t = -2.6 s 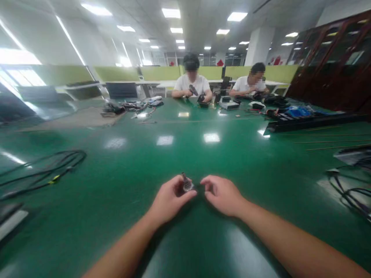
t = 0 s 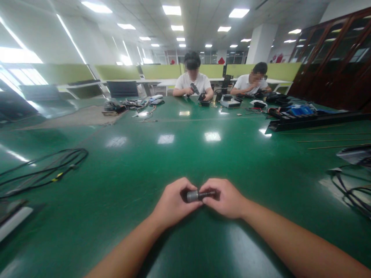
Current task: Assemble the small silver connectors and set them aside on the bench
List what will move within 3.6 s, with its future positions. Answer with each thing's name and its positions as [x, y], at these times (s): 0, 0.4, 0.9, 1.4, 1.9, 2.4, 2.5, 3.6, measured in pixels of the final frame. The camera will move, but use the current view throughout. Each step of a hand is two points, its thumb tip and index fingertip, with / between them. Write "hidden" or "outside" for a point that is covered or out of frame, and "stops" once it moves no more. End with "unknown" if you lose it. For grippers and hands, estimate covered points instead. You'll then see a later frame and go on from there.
silver connector with dark shaft: [197, 196] [196, 196] [196, 195] [196, 194] [194, 193] [194, 191] [194, 190] [191, 188]
left hand: [200, 201]/[195, 195] [200, 200]/[195, 194] [200, 200]/[195, 194] [199, 199]/[195, 192] [198, 197]/[194, 191] [197, 195]/[192, 190] [196, 195]/[192, 189] [194, 192]/[190, 186]
right hand: [206, 200]/[200, 196] [205, 200]/[201, 197] [205, 200]/[202, 197] [203, 198]/[203, 196] [204, 196]/[203, 195] [205, 193]/[204, 193] [205, 193]/[204, 193] [206, 191]/[206, 190]

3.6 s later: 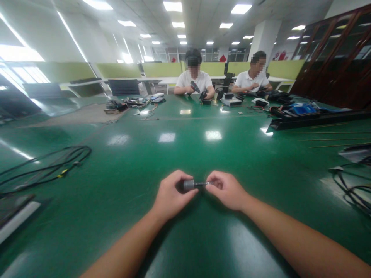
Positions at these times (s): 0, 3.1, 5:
left hand: [196, 189]/[192, 183] [180, 204]/[187, 194] unknown
right hand: [207, 187]/[208, 187] [207, 179]/[212, 194] [199, 201]/[201, 195]

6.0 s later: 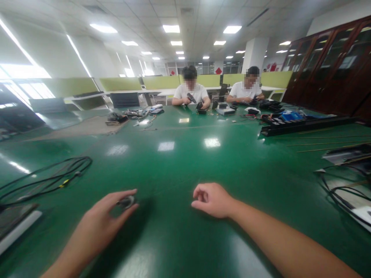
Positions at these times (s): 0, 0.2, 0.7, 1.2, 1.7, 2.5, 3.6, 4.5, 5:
silver connector with dark shaft: [127, 202] [177, 183] [188, 190] [189, 190] [190, 183] [192, 186] stops
left hand: [149, 202]/[146, 189] [184, 189]/[184, 180] [195, 194]/[199, 185] [195, 193]/[196, 187] [196, 191]/[196, 185] [196, 192]/[195, 182] [197, 193]/[196, 186] stops
right hand: [194, 206]/[195, 201] [195, 202]/[195, 198] [199, 201]/[197, 199] [199, 202]/[197, 199] [197, 199]/[198, 198] [201, 193]/[199, 181] [200, 193]/[197, 187] [199, 192]/[199, 189] [200, 191]/[200, 189]

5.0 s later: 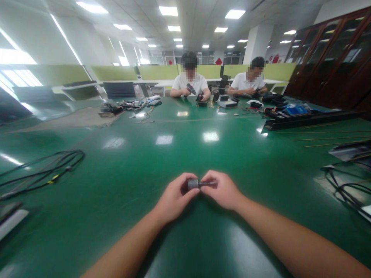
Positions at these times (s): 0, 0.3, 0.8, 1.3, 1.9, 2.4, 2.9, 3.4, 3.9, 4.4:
silver connector with dark shaft: [197, 184] [196, 183] [194, 180] [193, 179] [191, 178] [191, 178] [189, 177] [189, 177] [182, 172] [173, 168]
left hand: [198, 189]/[198, 181] [197, 188]/[197, 180] [196, 186]/[195, 178] [195, 184]/[193, 176] [194, 182]/[192, 175] [193, 182]/[191, 174] [192, 181]/[189, 174] [192, 181]/[190, 174] [184, 173]/[178, 171] [178, 170]/[175, 172]
right hand: [202, 188]/[202, 186] [201, 187]/[201, 184] [202, 183]/[203, 182] [203, 180]/[204, 179] [205, 178]/[205, 178] [205, 178]/[205, 178] [205, 178]/[205, 178] [205, 178]/[205, 178] [205, 179]/[205, 179] [204, 181]/[204, 180]

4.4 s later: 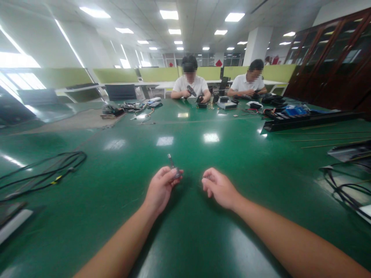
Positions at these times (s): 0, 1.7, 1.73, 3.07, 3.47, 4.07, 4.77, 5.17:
silver connector with dark shaft: hidden hidden hidden hidden hidden [114, 222] [192, 185] [192, 181]
right hand: [203, 181]/[203, 180] [199, 186]/[200, 185] [199, 187]/[199, 185] [199, 202]/[195, 198] [199, 203]/[195, 198] [199, 203]/[196, 200] [204, 192]/[200, 181] [204, 193]/[200, 184]

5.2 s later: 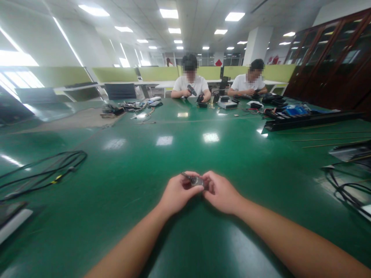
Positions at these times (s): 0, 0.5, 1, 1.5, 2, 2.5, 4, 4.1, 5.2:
silver connector with dark shaft: [194, 180] [194, 180] [190, 181] [188, 181] [194, 184] [200, 186] stops
left hand: [203, 187]/[200, 179] [202, 184]/[199, 181] [203, 184]/[199, 183] [199, 184]/[194, 187] [198, 190]/[196, 183] [198, 193]/[198, 187] [201, 189]/[199, 183] stops
right hand: [205, 192]/[201, 183] [205, 195]/[204, 191] [203, 194]/[201, 188] [207, 189]/[202, 176] [203, 193]/[201, 178] [205, 193]/[200, 181] stops

